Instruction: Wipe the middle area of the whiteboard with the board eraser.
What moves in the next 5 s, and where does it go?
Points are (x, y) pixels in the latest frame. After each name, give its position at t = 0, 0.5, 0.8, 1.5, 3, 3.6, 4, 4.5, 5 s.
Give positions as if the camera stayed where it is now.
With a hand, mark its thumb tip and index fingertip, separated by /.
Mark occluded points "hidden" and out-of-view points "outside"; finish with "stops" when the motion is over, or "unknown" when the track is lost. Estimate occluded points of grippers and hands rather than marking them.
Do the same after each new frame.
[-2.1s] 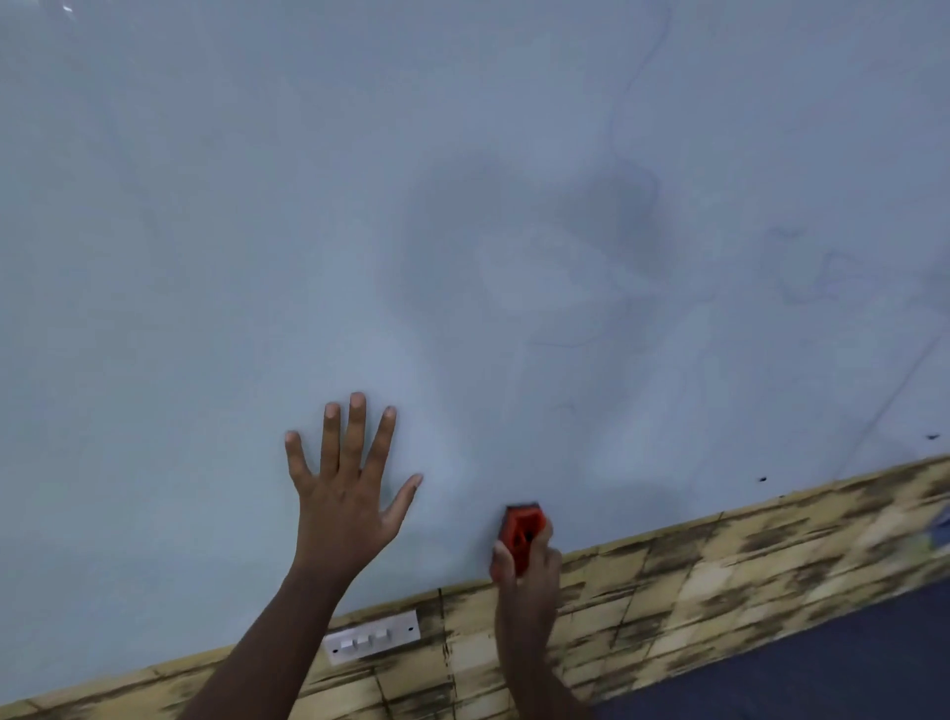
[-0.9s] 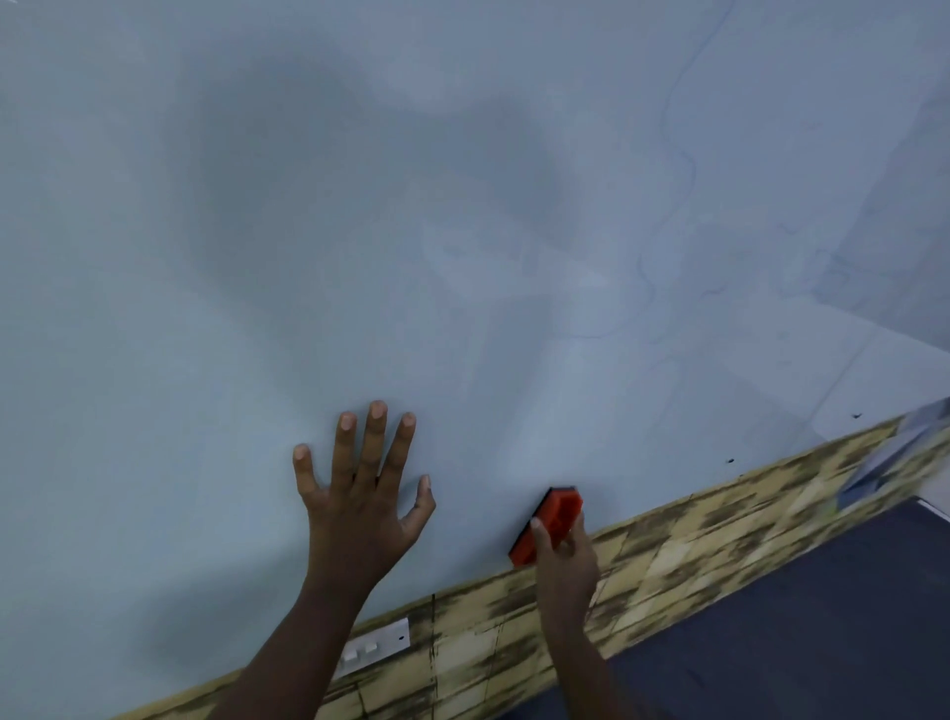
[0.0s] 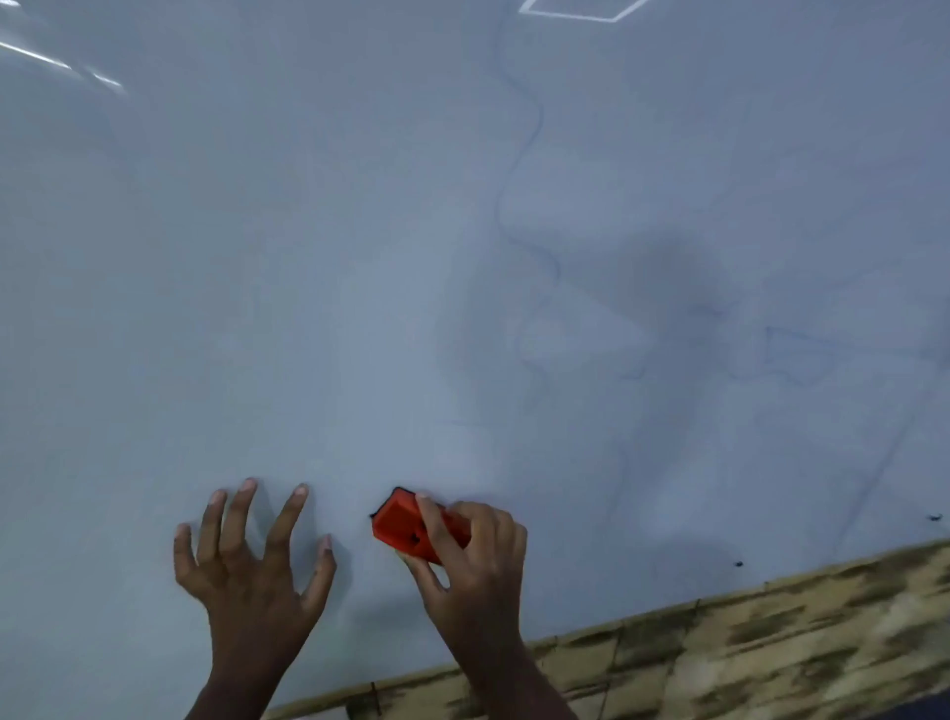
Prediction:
red board eraser: (420, 527) (652, 416) (427, 459) (663, 369) (403, 303) (666, 144) (567, 98) (435, 41) outside
left hand: (318, 529)/(289, 485) (278, 404)/(232, 339) (281, 410)/(238, 347) (267, 401)/(225, 344) (216, 181)/(124, 58) (197, 126)/(100, 1) outside outside outside
right hand: (410, 538)/(436, 487) (643, 401)/(707, 377) (404, 477)/(430, 431) (657, 351)/(690, 334) (370, 313)/(413, 237) (657, 130)/(739, 75) (527, 102)/(599, 28) (409, 45)/outside outside

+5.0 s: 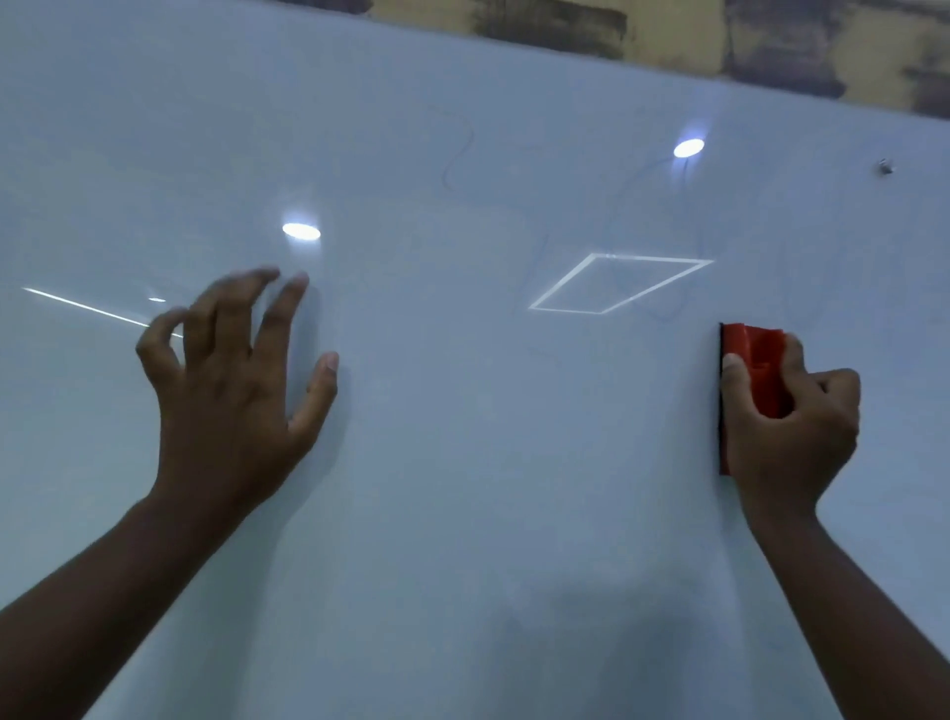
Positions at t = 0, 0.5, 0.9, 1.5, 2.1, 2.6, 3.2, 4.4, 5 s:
red board eraser: (760, 389) (398, 369) (630, 279) (486, 224) (637, 144) (406, 89) (478, 56) (680, 239) (774, 331)
left hand: (315, 344)/(280, 270) (316, 329)/(282, 243) (311, 304)/(282, 231) (295, 220)/(254, 137) (295, 224)/(258, 143) (297, 225)/(258, 143) (295, 223)/(252, 140) (511, 258)/(484, 179) (509, 317)/(478, 238)
right hand: (738, 357)/(794, 334) (373, 379)/(413, 312) (610, 277)/(654, 236) (465, 223)/(508, 180) (613, 140)/(666, 111) (378, 103)/(426, 49) (481, 65)/(519, 15) (678, 238)/(712, 171) (739, 333)/(785, 286)

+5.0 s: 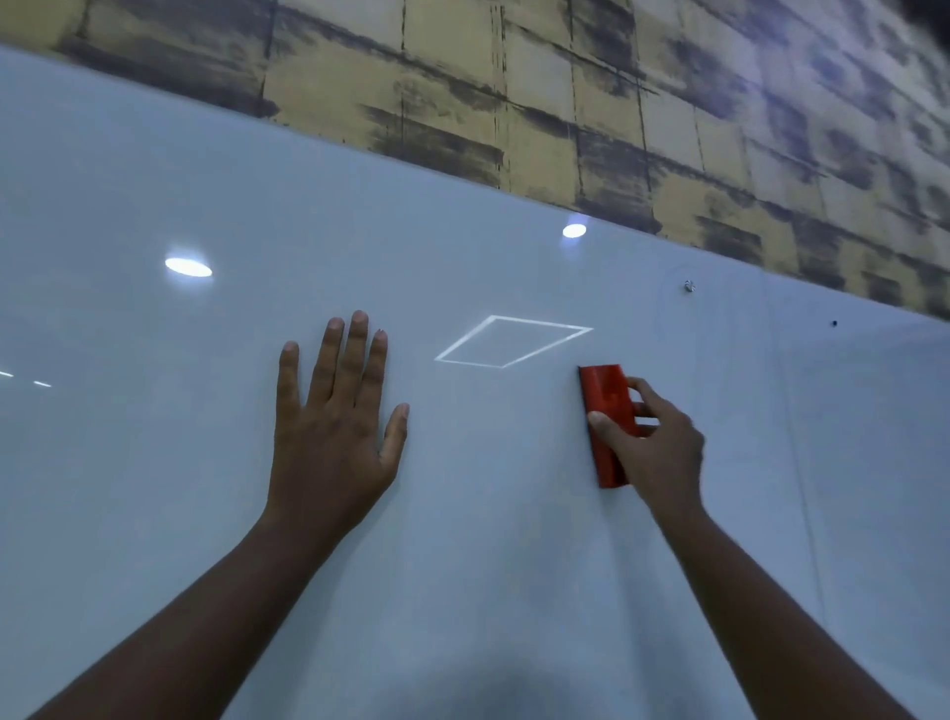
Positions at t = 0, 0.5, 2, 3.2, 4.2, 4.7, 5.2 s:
red board eraser: (610, 420) (536, 491) (668, 655) outside outside outside outside
left hand: (390, 406)/(364, 333) (392, 468)/(366, 396) outside/(345, 648) outside outside outside outside
right hand: (585, 421)/(617, 383) (521, 521)/(546, 451) (660, 682)/(688, 627) outside outside outside outside

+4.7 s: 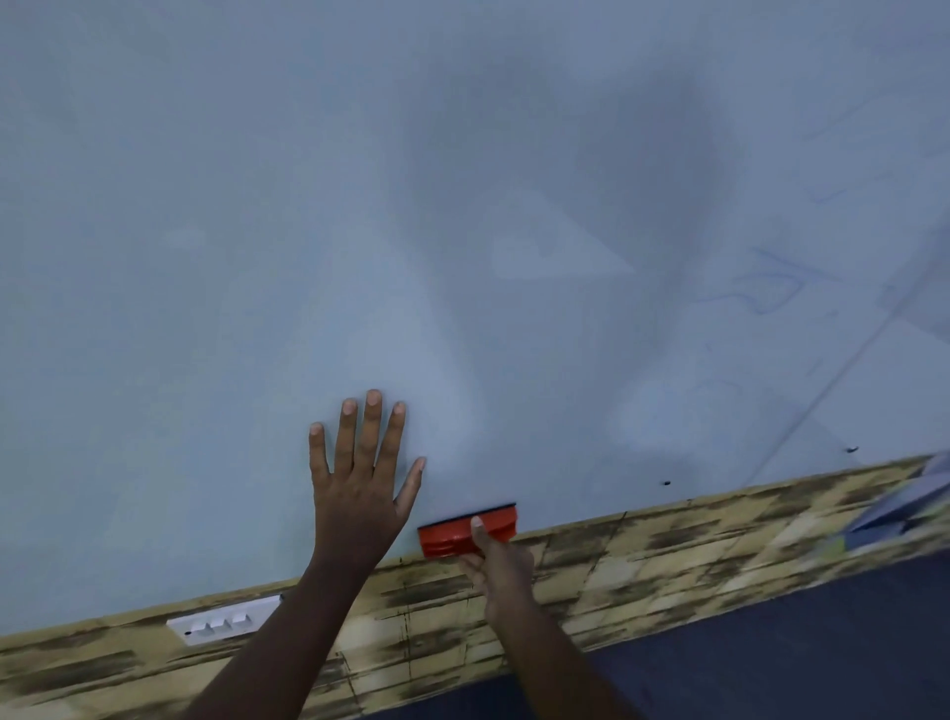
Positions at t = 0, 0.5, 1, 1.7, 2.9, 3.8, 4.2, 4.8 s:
red board eraser: (468, 531) (512, 471) (556, 457) (636, 497) (784, 390) (730, 329) (844, 317) (690, 289)
left hand: (412, 454)/(385, 402) (395, 479)/(381, 422) (446, 468)/(434, 414) (556, 439)/(554, 397) (536, 383)/(533, 341) (548, 366)/(544, 322) (568, 315)/(568, 266) (577, 275)/(589, 205)
right hand: (470, 528)/(475, 537) (532, 450)/(538, 452) (572, 446)/(576, 448) (654, 480)/(657, 488) (805, 370)/(825, 382) (703, 338)/(755, 292) (872, 294)/(896, 300) (659, 300)/(715, 236)

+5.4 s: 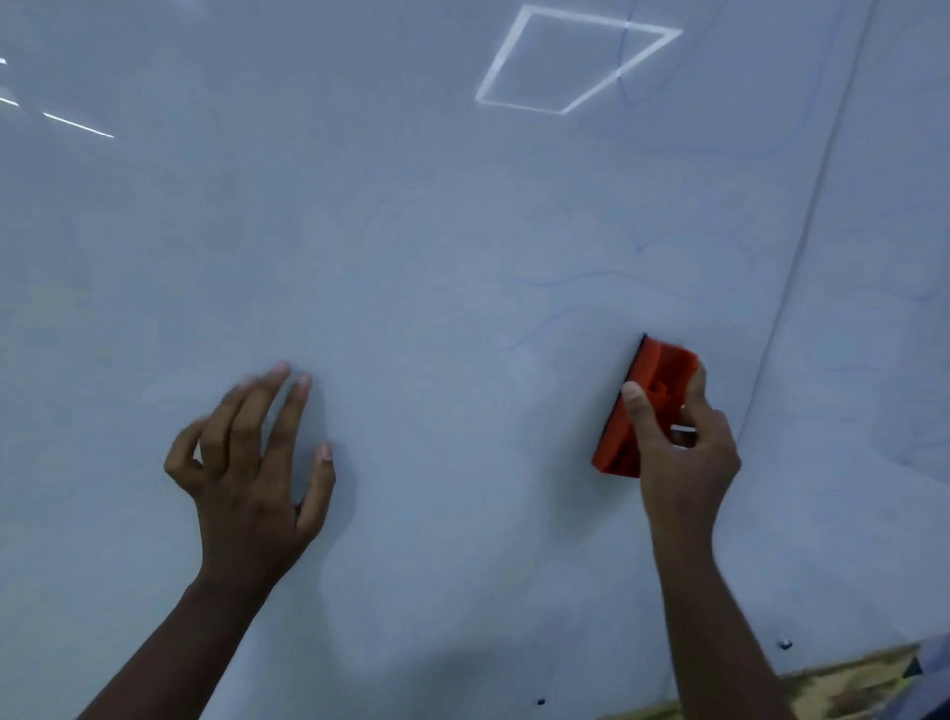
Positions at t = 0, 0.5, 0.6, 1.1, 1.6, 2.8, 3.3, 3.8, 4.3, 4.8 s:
red board eraser: (647, 405) (473, 371) (376, 395) (570, 315) (581, 290) (734, 177) (387, 135) (750, 48) outside outside
left hand: (310, 435)/(284, 377) (290, 354)/(236, 280) (290, 357)/(236, 282) (282, 361)/(235, 289) (283, 364)/(237, 293) (292, 167)/(237, 50) (296, 172)/(243, 60) outside outside outside
right hand: (639, 386)/(686, 367) (424, 387)/(484, 320) (346, 414)/(398, 332) (551, 305)/(612, 245) (562, 309)/(609, 234) (718, 165)/(794, 131) (376, 141)/(413, 42) (728, 49)/outside outside outside

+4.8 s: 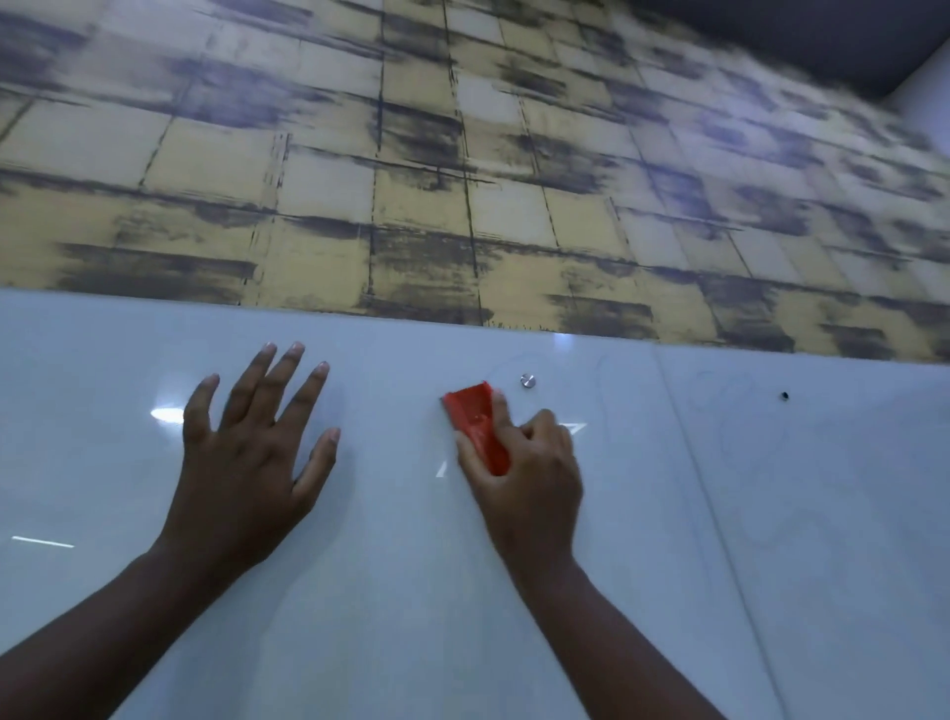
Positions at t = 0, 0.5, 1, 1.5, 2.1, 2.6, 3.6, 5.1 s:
red board eraser: (478, 426) (588, 376) (459, 393) (581, 348) (538, 458) (654, 390) (729, 592) outside
left hand: (323, 434)/(307, 367) (344, 431)/(325, 369) (343, 429)/(322, 368) (340, 433)/(321, 371) (387, 469)/(377, 406) (389, 487)/(376, 421) (393, 658)/(362, 561) outside
right hand: (464, 441)/(498, 394) (582, 383)/(594, 345) (480, 402)/(429, 372) (587, 365)/(583, 319) (554, 491)/(559, 429) (654, 400)/(681, 364) (708, 586)/(741, 562) outside

